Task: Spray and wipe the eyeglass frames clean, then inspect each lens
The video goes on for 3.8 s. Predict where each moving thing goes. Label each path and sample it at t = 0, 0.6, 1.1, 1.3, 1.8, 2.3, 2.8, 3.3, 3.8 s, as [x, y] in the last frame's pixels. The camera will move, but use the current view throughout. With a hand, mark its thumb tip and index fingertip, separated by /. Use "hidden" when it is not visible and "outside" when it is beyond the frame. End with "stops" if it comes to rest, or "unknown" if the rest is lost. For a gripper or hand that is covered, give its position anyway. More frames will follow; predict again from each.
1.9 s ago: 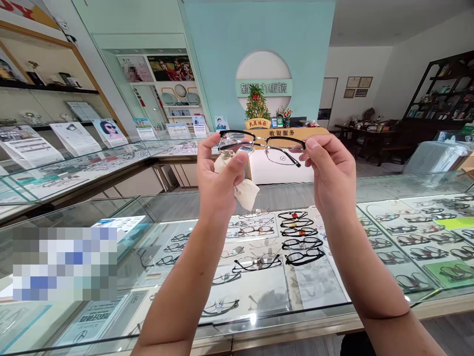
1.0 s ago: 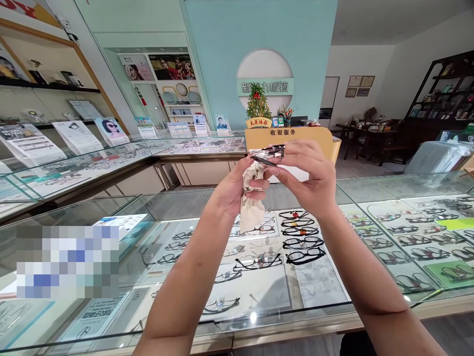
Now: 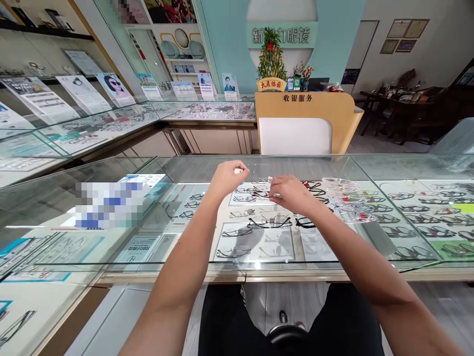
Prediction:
black half-rim eyeglasses: [264, 193] [261, 207] [263, 210] [271, 207] stops
brown round eyeglasses: [276, 191] [276, 191] [276, 191] [263, 188] [269, 137] [301, 149] [286, 163] [281, 165] [275, 165]
beige cleaning cloth: [238, 171] [246, 190] [247, 189] [245, 185] [244, 183] [262, 182] [258, 177] stops
left hand: [248, 174]/[246, 177] [252, 198]/[249, 197] [255, 199]/[251, 197] [255, 194]/[251, 193] [257, 163]/[249, 165] [282, 179]/[274, 181] [273, 171]/[271, 171] [281, 182]/[273, 172] [278, 177]/[271, 171]
right hand: [271, 198]/[271, 201] [269, 209]/[271, 212] [268, 206]/[268, 211] [276, 182]/[269, 186] [303, 156]/[303, 171] [291, 157]/[290, 165] [281, 166]/[283, 175] [277, 170]/[280, 178] [289, 158]/[290, 166]

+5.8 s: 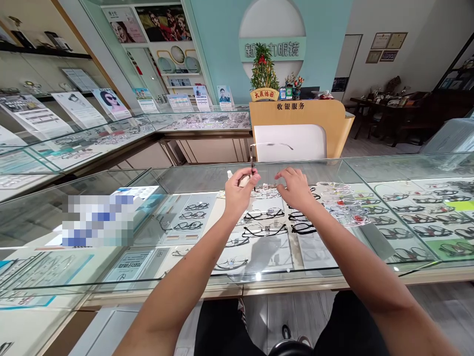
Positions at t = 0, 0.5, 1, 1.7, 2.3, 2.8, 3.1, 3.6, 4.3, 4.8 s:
brown round eyeglasses: [253, 167] [268, 175] [281, 166] [279, 169] [270, 175] [260, 187] [271, 173] stops
beige cleaning cloth: [244, 181] [257, 188] [213, 170] [210, 190] [212, 194] [214, 200] [214, 200] [214, 200] [214, 200] [214, 205]
small white spray bottle: [230, 177] [230, 177] [230, 177] [230, 177] [223, 179] [237, 187] [234, 187] [220, 172] [230, 184] [229, 182]
left hand: [259, 174]/[255, 172] [276, 191]/[260, 176] [218, 172]/[220, 171] [237, 185]/[233, 185] [207, 155]/[231, 184] [245, 169]/[247, 190] [244, 170]/[249, 190] [229, 169]/[230, 172] [237, 185]/[234, 181] [222, 200]/[217, 191]
right hand: [280, 183]/[273, 179] [262, 181]/[260, 183] [277, 167]/[272, 174] [277, 169]/[271, 175] [270, 175]/[262, 182] [262, 186]/[253, 194] [272, 174]/[263, 179] stops

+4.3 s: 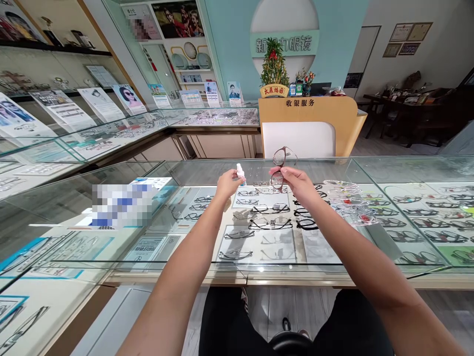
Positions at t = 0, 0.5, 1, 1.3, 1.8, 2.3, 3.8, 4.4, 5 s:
beige cleaning cloth: [228, 203] [224, 196] [211, 154] [248, 168] [261, 180] [258, 176] [276, 189] [276, 189] [277, 185]
left hand: [245, 179]/[241, 175] [230, 194]/[225, 185] [212, 152]/[207, 146] [243, 152]/[248, 163] [260, 174]/[259, 160] [253, 158]/[260, 163] [276, 177]/[273, 176] [275, 179]/[278, 178] [283, 184]/[280, 188]

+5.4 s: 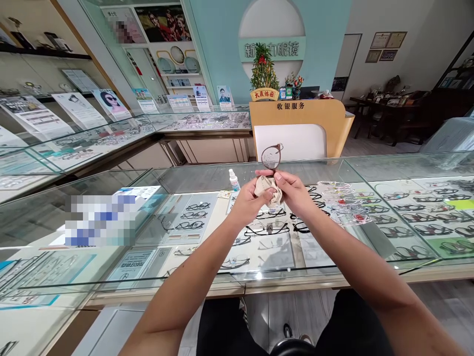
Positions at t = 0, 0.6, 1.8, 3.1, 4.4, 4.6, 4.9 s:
brown round eyeglasses: [271, 170] [271, 172] [272, 172] [271, 173] [268, 187] [267, 189] [262, 192]
beige cleaning cloth: [268, 190] [271, 191] [272, 193] [266, 194] [258, 179] [256, 179] [252, 180]
left hand: [279, 190]/[272, 187] [270, 181]/[268, 191] [279, 194]/[276, 189] [277, 190]/[270, 191] [265, 182]/[261, 180] [267, 181]/[260, 181] [250, 170]/[251, 183]
right hand: [273, 174]/[258, 176] [273, 174]/[261, 178] [276, 173]/[263, 175] [272, 174]/[256, 181] [266, 183]/[264, 199] [265, 185]/[262, 204] [262, 188]/[257, 206]

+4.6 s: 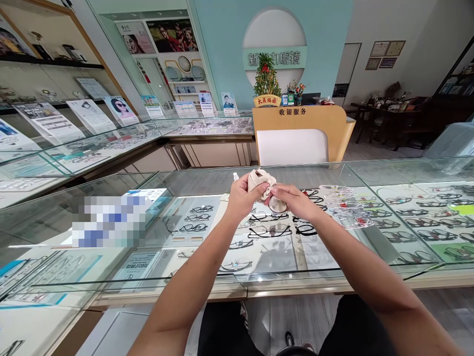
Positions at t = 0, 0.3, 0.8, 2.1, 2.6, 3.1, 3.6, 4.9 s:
brown round eyeglasses: [270, 191] [266, 194] [271, 190] [264, 194] [276, 177] [276, 176] [279, 173] [271, 168]
beige cleaning cloth: [260, 182] [257, 182] [260, 181] [253, 178] [226, 173] [259, 180] [264, 188] [241, 176]
left hand: [270, 183]/[264, 183] [255, 173]/[255, 186] [271, 183]/[267, 181] [242, 167]/[249, 176] [207, 155]/[223, 161] [260, 175]/[261, 176] [260, 178]/[262, 185] [265, 170]/[240, 148]
right hand: [269, 187]/[266, 205] [266, 190]/[261, 208] [271, 184]/[268, 201] [267, 189]/[258, 204] [283, 174]/[273, 186] [274, 180]/[270, 187] [269, 183]/[272, 185] [310, 151]/[312, 168]

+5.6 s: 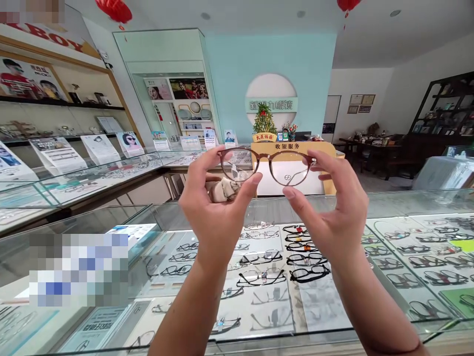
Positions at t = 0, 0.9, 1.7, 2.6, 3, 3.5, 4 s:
brown round eyeglasses: [264, 164] [271, 158] [274, 158] [273, 158] [274, 158] stops
beige cleaning cloth: [229, 187] [233, 181] [236, 179] [233, 178] [235, 182] stops
left hand: [258, 174]/[225, 148] [264, 173]/[243, 154] [264, 171]/[246, 156] [262, 170]/[242, 155] [266, 174]/[240, 155] [270, 179]/[242, 154] [273, 178]/[242, 153]
right hand: [286, 186]/[302, 149] [298, 175]/[304, 151] [300, 175]/[305, 150] [301, 172]/[302, 149] [295, 174]/[299, 151] stops

